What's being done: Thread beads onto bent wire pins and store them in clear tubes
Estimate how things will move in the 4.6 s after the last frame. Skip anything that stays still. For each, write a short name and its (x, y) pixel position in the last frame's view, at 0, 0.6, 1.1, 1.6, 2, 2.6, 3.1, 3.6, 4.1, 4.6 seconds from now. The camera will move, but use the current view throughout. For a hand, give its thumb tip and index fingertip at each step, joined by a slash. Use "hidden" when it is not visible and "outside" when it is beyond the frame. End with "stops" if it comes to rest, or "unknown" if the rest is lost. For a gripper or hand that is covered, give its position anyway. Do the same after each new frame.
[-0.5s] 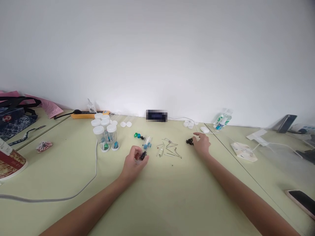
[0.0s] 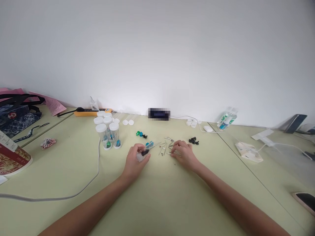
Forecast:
clear tube with black bead and pin: (146, 151) (149, 152) (150, 152) (149, 149) (151, 152) (157, 161) (155, 160) (151, 164) (137, 151) (123, 137)
white tube cap: hidden hidden hidden (191, 123) (175, 138) (172, 152) (169, 150) (156, 158) (136, 144) (122, 128)
left hand: (148, 154)/(145, 150) (149, 156)/(147, 151) (152, 157)/(150, 152) (150, 154)/(149, 150) (152, 156)/(151, 151) (155, 167)/(157, 158) (154, 167)/(155, 158) (155, 168)/(155, 164) (143, 154)/(142, 149) (142, 154)/(143, 147)
right hand: (173, 154)/(173, 155) (178, 142)/(178, 147) (176, 126)/(173, 129) (188, 123)/(189, 122) (174, 141)/(175, 137) (169, 150)/(168, 152) (164, 145)/(163, 152) (152, 156)/(156, 160) (134, 147)/(135, 147) (134, 142)/(131, 133)

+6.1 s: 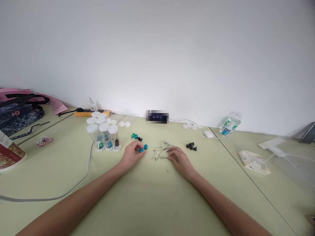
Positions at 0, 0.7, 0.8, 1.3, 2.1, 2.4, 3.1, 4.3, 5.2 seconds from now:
metallic blue bead: (141, 150) (146, 156) (146, 155) (151, 165) (152, 168) hidden hidden (168, 156) (173, 157)
bent wire pin: (165, 157) (165, 157) (165, 157) (166, 160) (165, 165) (162, 167) (160, 168) (174, 160) (179, 161)
left hand: (145, 151)/(143, 150) (151, 161)/(149, 158) (152, 160)/(151, 157) (157, 171)/(158, 167) (158, 175)/(158, 170) (156, 172)/(159, 172) (158, 169)/(153, 164) (154, 156)/(153, 157) (157, 152)/(158, 154)
right hand: (170, 156)/(171, 160) (175, 152)/(175, 156) (176, 152)/(176, 156) (172, 159)/(171, 163) (168, 163)/(166, 167) (168, 165)/(164, 170) (165, 169)/(156, 167) (174, 160)/(168, 155) (179, 161)/(173, 156)

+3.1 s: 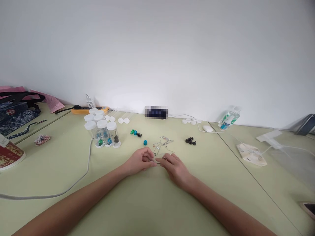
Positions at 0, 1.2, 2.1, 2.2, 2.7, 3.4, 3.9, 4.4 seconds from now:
bent wire pin: (159, 163) (173, 154) (179, 155) stops
left hand: (157, 164)/(153, 159) (153, 152)/(152, 152) (157, 147)/(158, 149) (155, 146)/(157, 148) (146, 154)/(149, 157) (141, 155)/(147, 157) (150, 157)/(156, 155) (150, 158)/(157, 157)
right hand: (164, 163)/(156, 162) (173, 154)/(168, 150) (178, 155)/(173, 150) stops

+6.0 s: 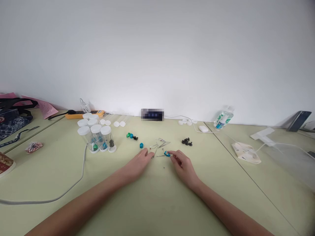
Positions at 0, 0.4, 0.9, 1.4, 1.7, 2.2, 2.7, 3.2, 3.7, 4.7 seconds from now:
metallic blue bead: (167, 154) (165, 156) (167, 154) (168, 152) (166, 154) (164, 155) (163, 155) (162, 155) (162, 155) (161, 158)
bent wire pin: (173, 157) (171, 159) (173, 158) (173, 156) (172, 158) (170, 159) (169, 159) (168, 158) (168, 159) (169, 163)
small silver hex key: (153, 157) (159, 157) (155, 155) (155, 155) (156, 159) (159, 162) (160, 162) (160, 162) (160, 162) (161, 168)
left hand: (148, 164)/(155, 160) (157, 158)/(163, 155) (154, 156)/(158, 151) (154, 156)/(158, 151) (157, 160)/(161, 156) (160, 164)/(164, 159) (159, 163)/(163, 158) (159, 164)/(163, 159) (160, 163)/(164, 160) (162, 168)/(163, 173)
right hand: (173, 156)/(168, 153) (171, 159)/(165, 154) (172, 157)/(166, 155) (173, 156)/(166, 157) (171, 157)/(167, 161) (169, 159)/(163, 157) (168, 160)/(161, 156) (168, 161)/(161, 156) (168, 162)/(162, 157) (169, 165)/(162, 159)

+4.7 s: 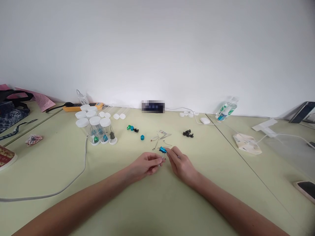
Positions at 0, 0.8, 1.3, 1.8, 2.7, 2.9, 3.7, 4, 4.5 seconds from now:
metallic blue bead: (163, 150) (163, 153) (162, 153) (162, 153) (162, 156) stops
bent wire pin: (171, 154) (171, 156) (171, 157) (171, 157) (171, 160) stops
left hand: (164, 160)/(165, 164) (164, 161)/(162, 169) (164, 162)/(161, 166) (165, 162)/(165, 167) (166, 165)/(158, 167) (166, 163)/(159, 167) (166, 166)/(162, 169) (166, 167)/(160, 169) (167, 168)/(159, 167)
right hand: (171, 157)/(164, 151) (171, 159)/(164, 153) (170, 160)/(163, 154) (170, 160)/(162, 155) (171, 163)/(162, 157) stops

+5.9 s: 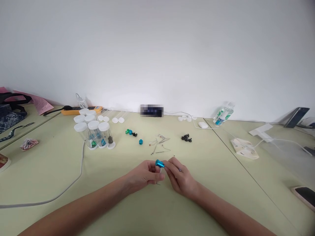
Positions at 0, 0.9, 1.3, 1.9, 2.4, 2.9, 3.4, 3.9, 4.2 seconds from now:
left hand: (165, 178)/(156, 174) (165, 171)/(160, 177) (163, 169)/(165, 172) (164, 170)/(161, 176) (164, 172)/(157, 173) (163, 170)/(165, 174) (165, 170)/(160, 175) (164, 170)/(167, 175) (164, 171)/(167, 177)

